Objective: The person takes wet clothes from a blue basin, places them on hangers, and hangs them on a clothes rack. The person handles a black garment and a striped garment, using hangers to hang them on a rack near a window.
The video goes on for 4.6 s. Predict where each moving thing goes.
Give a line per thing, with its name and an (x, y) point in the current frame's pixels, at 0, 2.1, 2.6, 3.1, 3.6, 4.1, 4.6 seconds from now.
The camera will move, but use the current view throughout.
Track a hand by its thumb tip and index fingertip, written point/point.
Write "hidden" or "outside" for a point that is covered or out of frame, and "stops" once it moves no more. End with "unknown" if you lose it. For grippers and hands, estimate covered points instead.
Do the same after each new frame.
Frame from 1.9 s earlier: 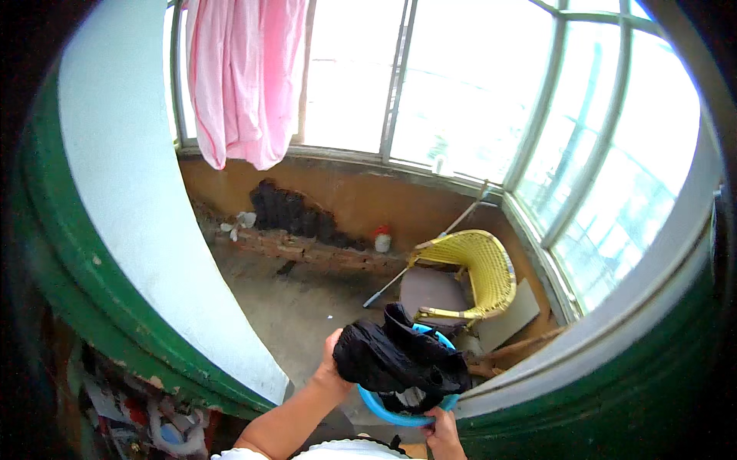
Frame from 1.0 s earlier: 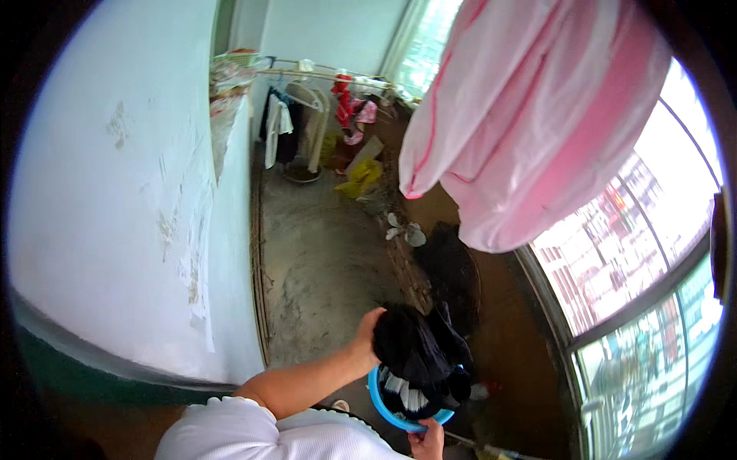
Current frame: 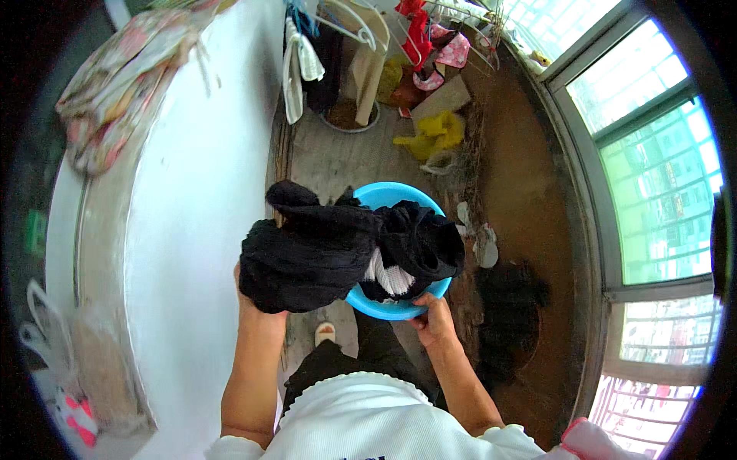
blue plastic basin with wet clothes: (400, 251) outside outside stops
black trousers: (305, 253) hidden hidden hidden (282, 26) (381, 17) (401, 42)
right hand: (417, 298)/(420, 294) outside outside outside outside (411, 11)/(409, 8) (419, 50)/(430, 44)

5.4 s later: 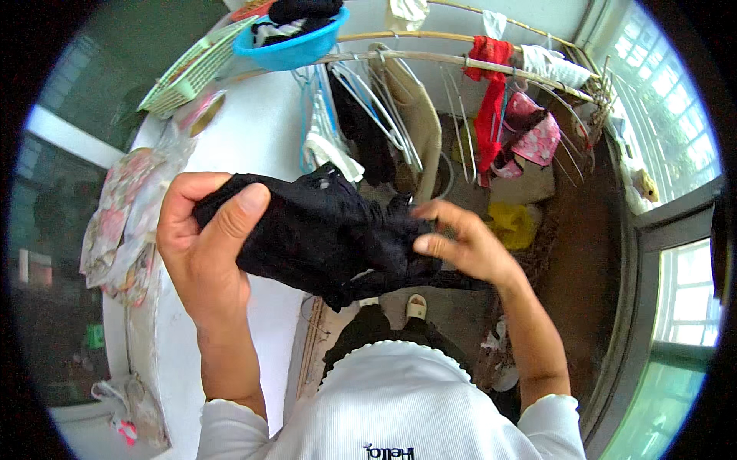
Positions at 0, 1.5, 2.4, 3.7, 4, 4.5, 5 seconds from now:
black trousers: (328, 238) (269, 249) (161, 269) (283, 256) (274, 283) (294, 255) (245, 310)
left hand: (259, 200)/(239, 200) (162, 239)/(161, 227) unknown
right hand: (420, 248)/(421, 225) (392, 89)/(387, 91) (319, 291)/(263, 222) (218, 356)/(217, 325) (332, 300)/(320, 217) (353, 202)/(342, 182) (458, 123)/(474, 112)

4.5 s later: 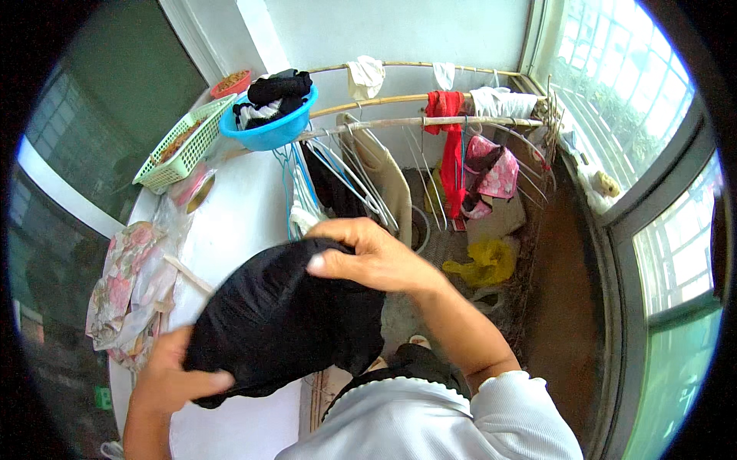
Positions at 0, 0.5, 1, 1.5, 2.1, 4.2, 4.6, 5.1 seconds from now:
black trousers: (288, 320) (249, 372) (186, 363) (198, 412) (250, 449) outside outside outside
silver metal hanger: (427, 184) (428, 183) (428, 186) (440, 211) (390, 316) (290, 344) (311, 395) outside
left hand: (221, 384)/(215, 329) (101, 400)/(106, 377) (96, 374)/(93, 343) (137, 423)/(123, 390) outside (85, 445)/(97, 446) unknown
right hand: (329, 273)/(319, 257) (420, 179)/(433, 165) (420, 163)/(420, 159) (440, 193)/(438, 195) (414, 308)/(425, 307) (342, 285)/(350, 308) (313, 370)/(328, 374) (216, 439)/(230, 446)

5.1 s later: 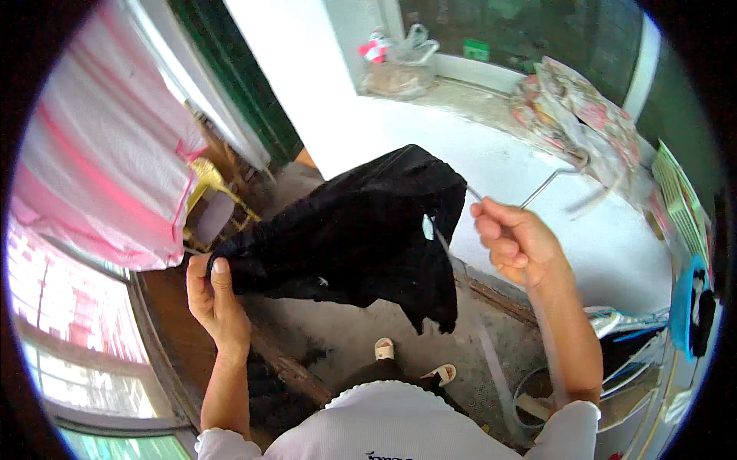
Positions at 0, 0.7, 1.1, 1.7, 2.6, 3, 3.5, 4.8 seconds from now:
black trousers: (363, 236) (259, 249) (236, 286) (254, 283) (225, 259) (219, 270) (245, 288) (371, 301)
silver metal hanger: (484, 247) (353, 219) (268, 238) (251, 249) (209, 240) (205, 239) (251, 246) (342, 262)
left hand: (218, 259)/(220, 259) (213, 297)/(206, 285) (200, 341)/(191, 336) (215, 334)/(198, 309) (133, 317)/(127, 289) (127, 314)/(120, 290) (159, 314)/(151, 299) (209, 251)/(201, 235)
right hand: (489, 201)/(481, 215) (345, 156)/(341, 168) (267, 175)/(267, 188) (242, 219)/(256, 220) (344, 147)/(341, 139) (349, 164)/(325, 148) (368, 201)/(368, 194) (467, 258)/(474, 239)

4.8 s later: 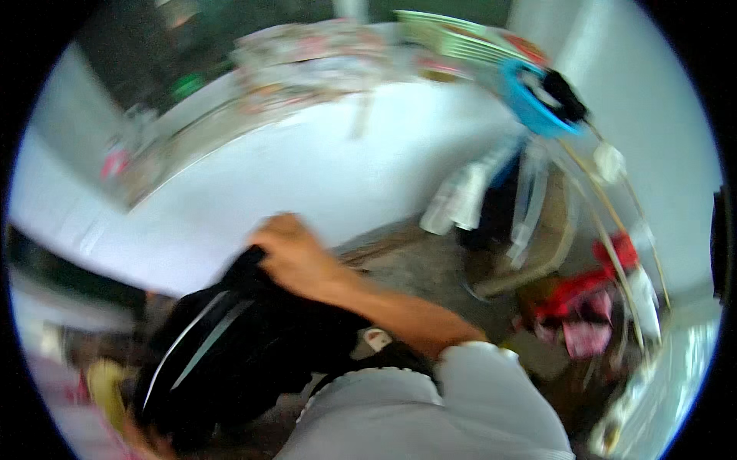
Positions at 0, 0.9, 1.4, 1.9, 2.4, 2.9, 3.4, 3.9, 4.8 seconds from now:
black trousers: (242, 351) (123, 424) (99, 405) (65, 371) (85, 425) (121, 459) outside outside hidden
silver metal hanger: (196, 343) (129, 382) (123, 385) (99, 408) outside outside (126, 458) (120, 445) hidden
metal clothes pole with blue fork: (158, 428) (158, 428) (158, 428) (158, 428) (158, 428) (148, 454) (162, 452) (161, 453) outside
left hand: (134, 414)/(121, 408) outside outside/(129, 450) (115, 457)/(109, 457) unknown
right hand: (261, 258)/(245, 241) (47, 311)/(21, 257) unknown

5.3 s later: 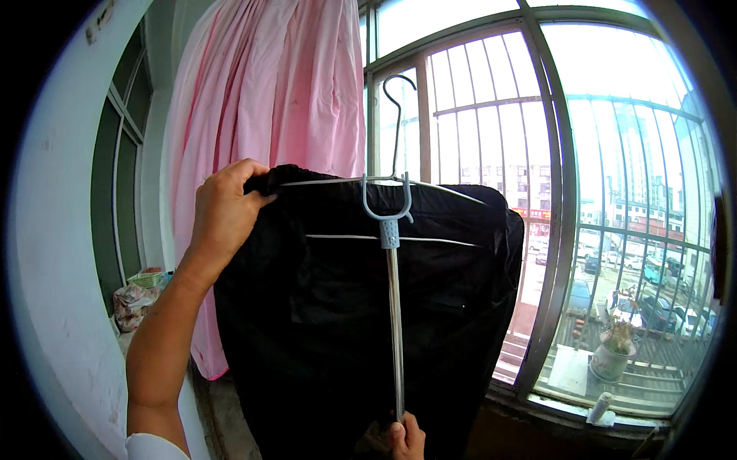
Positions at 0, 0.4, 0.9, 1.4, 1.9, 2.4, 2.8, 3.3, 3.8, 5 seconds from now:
black trousers: (368, 316) (369, 307) (381, 188) (362, 77) outside outside outside (191, 129) stops
silver metal hanger: (391, 198) (395, 176) (391, 32) outside hidden hidden hidden hidden hidden hidden
metal clothes pole with blue fork: (398, 385) (400, 378) (414, 276) (408, 170) (387, 100) (374, 74) (390, 82) (412, 113) (456, 305) (410, 328)
pink bed sheet: (274, 109) (274, 109) (274, 109) (274, 109) (274, 109) (274, 109) (274, 109) (274, 109) (274, 109) (201, 216)
left hand: (267, 191)/(265, 176) (266, 173)/(263, 156) (304, 287)/(312, 272) (414, 388)/(414, 379) (395, 269)/(403, 277) (375, 63)/(387, 85) (393, 53)/(402, 77) (419, 117)/(426, 136) (424, 394)/(420, 389) (188, 248)/(185, 242)
right hand: (396, 424)/(397, 413) (397, 418)/(393, 412) (412, 293)/(404, 298) (399, 81)/(390, 103) (367, 85)/(407, 53) (399, 104)/(419, 68) (430, 124)/(441, 91) (420, 180)/(432, 147) (442, 265)/(458, 251) (386, 400)/(397, 393)

